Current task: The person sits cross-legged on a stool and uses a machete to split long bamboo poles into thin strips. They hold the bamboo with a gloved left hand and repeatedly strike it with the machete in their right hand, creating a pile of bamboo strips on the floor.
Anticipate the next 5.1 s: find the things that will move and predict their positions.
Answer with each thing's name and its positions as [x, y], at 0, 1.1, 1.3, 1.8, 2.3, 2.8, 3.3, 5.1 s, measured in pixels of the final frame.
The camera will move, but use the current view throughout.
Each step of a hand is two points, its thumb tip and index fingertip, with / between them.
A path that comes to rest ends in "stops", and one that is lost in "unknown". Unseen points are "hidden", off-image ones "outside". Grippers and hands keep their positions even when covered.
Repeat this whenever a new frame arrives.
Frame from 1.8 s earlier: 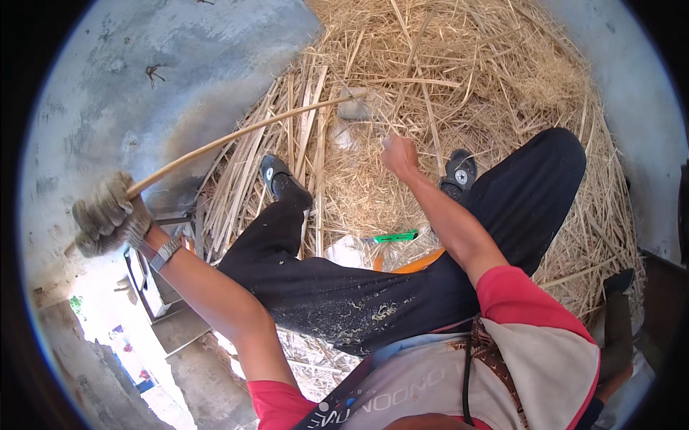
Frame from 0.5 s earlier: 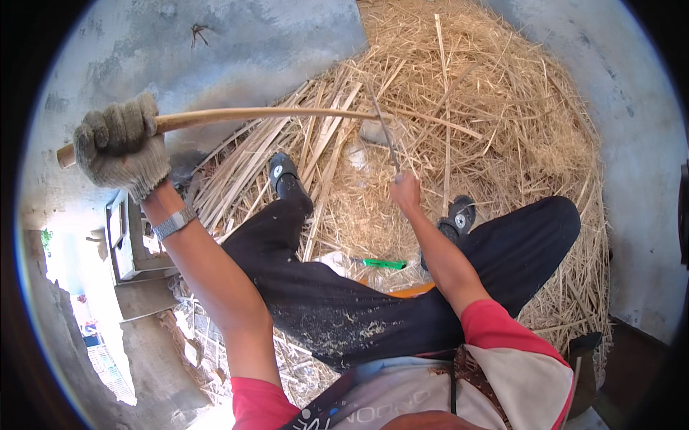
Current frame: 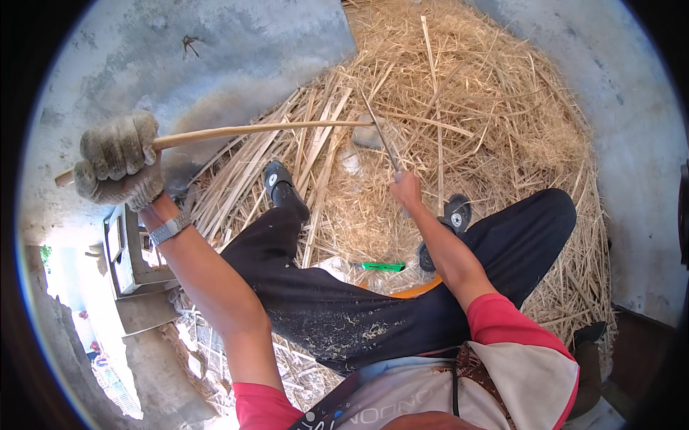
long bamboo strip: [235, 130] [253, 133] [251, 133] [255, 131] [256, 134] [258, 134] [239, 121] [266, 126]
machete: [383, 140] [395, 150] [392, 150] [399, 156] [397, 148] [400, 156] [349, 123] [382, 150]
left hand: [81, 170]/[101, 179] [90, 174]/[103, 184] [93, 176]/[103, 185] [96, 175]/[102, 186] [95, 177]/[105, 187] [97, 177]/[107, 188] [68, 163]/[113, 139] [106, 148]/[111, 172]
right hand: [397, 180]/[398, 177] [402, 180]/[405, 177] [406, 182]/[409, 179] [408, 187]/[411, 182] [406, 177]/[409, 174] [410, 185]/[414, 182] [362, 170]/[369, 166] [377, 179]/[378, 178]

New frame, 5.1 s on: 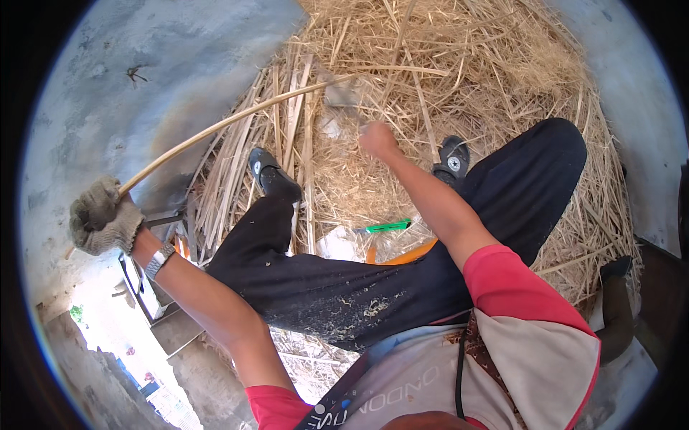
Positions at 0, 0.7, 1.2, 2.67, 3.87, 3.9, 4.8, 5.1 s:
long bamboo strip: [215, 127] [213, 125] [221, 105] [207, 135] [310, 232] [313, 236] [404, 258] [200, 250]
machete: [360, 107] [370, 102] [369, 105] [368, 116] [386, 125] stops
left hand: [79, 213]/[92, 229] [80, 199]/[94, 218] [99, 151]/[104, 168] [77, 200]/[84, 224] [426, 257]/[417, 245] [426, 260]/[416, 249] [370, 262]/[338, 248] [187, 239]/[163, 192]
right hand: [360, 138]/[362, 138] [386, 133]/[388, 132] [378, 138]/[380, 134] [377, 143]/[377, 142] unknown

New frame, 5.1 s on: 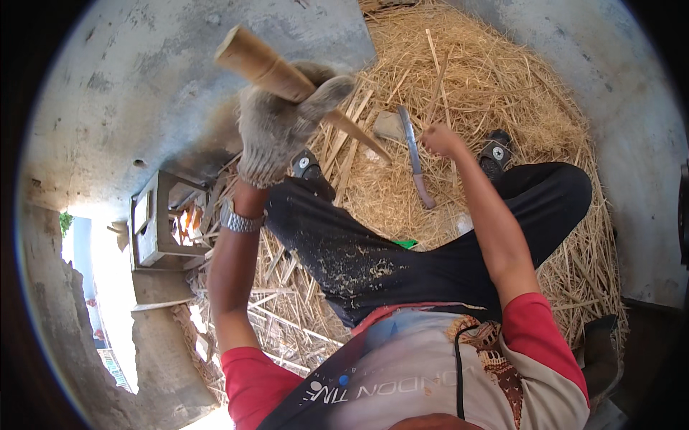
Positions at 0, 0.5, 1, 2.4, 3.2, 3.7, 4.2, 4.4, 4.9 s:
long bamboo strip: [328, 114] [286, 110] [290, 93] [274, 116] [303, 129] [315, 123] [317, 116] [311, 124] [306, 126]
green utility knife: [404, 244] [404, 244] [404, 244] [385, 103] [338, 148] [329, 151] [360, 131] [357, 138] [339, 147]
left hand: [339, 97]/[324, 84] [222, 77]/[208, 77] [227, 84]/[215, 95] [239, 136]/[200, 116] [268, 151]/[234, 143] [265, 140]/[245, 137] [256, 120]/[245, 128] [236, 118]/[225, 134] [237, 109]/[232, 134]
right hand: [418, 138]/[423, 141] [418, 194]/[421, 194] [431, 170]/[435, 171] [386, 125]/[398, 126] [341, 178]/[348, 178] [339, 177]/[350, 176] [356, 159]/[365, 159] [358, 164]/[367, 165] [342, 172]/[352, 171]

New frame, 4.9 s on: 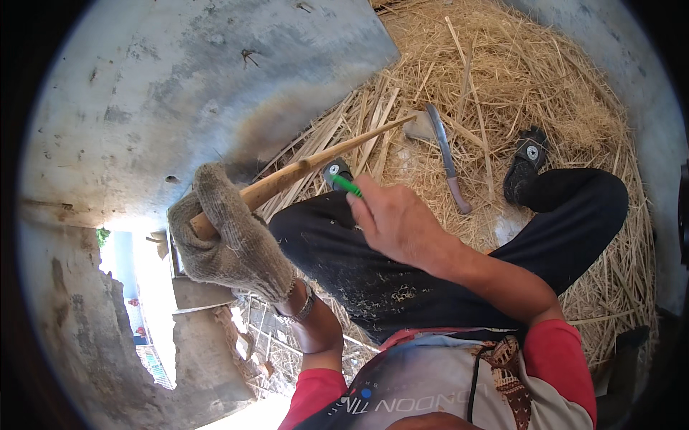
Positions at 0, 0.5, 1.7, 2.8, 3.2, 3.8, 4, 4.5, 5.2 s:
long bamboo strip: [299, 169] [315, 174] [329, 171] [321, 178] [328, 152] [334, 151] [327, 155] [343, 156] [325, 162]
green utility knife: [344, 184] [331, 212] [380, 164] [391, 165] [388, 160] [388, 153] [363, 159] [398, 151] [448, 172]
left hand: [212, 171]/[222, 186] [226, 175]/[239, 187] [213, 190]/[228, 201] [175, 212]/[195, 223] [176, 155]/[195, 185] [184, 149]/[207, 178] [182, 157]/[206, 181] [190, 160]/[215, 179] [183, 172]/[209, 190]
right hand: [359, 199]/[371, 196] [348, 220]/[363, 214] [380, 178]/[389, 180] [387, 181]/[395, 185] [382, 178]/[391, 179] [377, 169]/[384, 172] [371, 170]/[378, 173] [391, 162]/[397, 166] [443, 178]/[447, 179]

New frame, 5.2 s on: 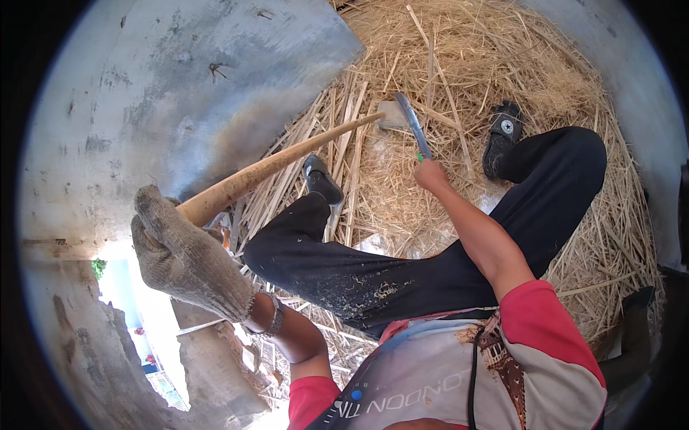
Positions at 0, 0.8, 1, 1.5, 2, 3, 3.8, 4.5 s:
long bamboo strip: [278, 161] [273, 156] [274, 151] [255, 132] [273, 153] [257, 153] [267, 144] [270, 163]
green utility knife: [420, 158] [385, 132] [351, 132] [370, 118] [389, 124] [373, 125] [379, 121] [385, 120]
left hand: [149, 189]/[177, 204] [135, 201]/[154, 211] [134, 192]/[150, 206] [120, 155]/[133, 168] [109, 204]/[115, 204] [127, 205]/[136, 198] [123, 190]/[134, 181] [112, 222]/[121, 200]
right hand: [416, 165]/[422, 165] [385, 142]/[389, 143] [358, 139]/[366, 140] [378, 127]/[381, 128] [396, 129]/[399, 129] [378, 132]/[383, 132] [386, 128]/[387, 126] [391, 127]/[392, 128]

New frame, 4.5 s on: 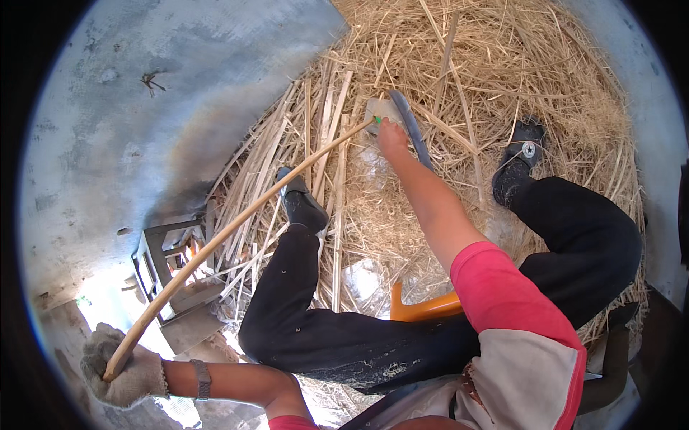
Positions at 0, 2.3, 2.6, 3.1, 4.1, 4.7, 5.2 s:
long bamboo strip: [237, 221] hidden hidden [211, 192] [236, 201] [234, 211] [242, 207]
machete: [420, 145] [426, 164] [425, 168] [415, 169] [411, 148] [417, 163] [399, 161]
green utility knife: [378, 120] [408, 207] stops
right hand: [385, 129]/[386, 129] [427, 198]/[439, 207] [429, 197]/[438, 214] [417, 199]/[430, 203] [421, 190]/[427, 205] [424, 193]/[429, 211] [412, 202]/[420, 216]

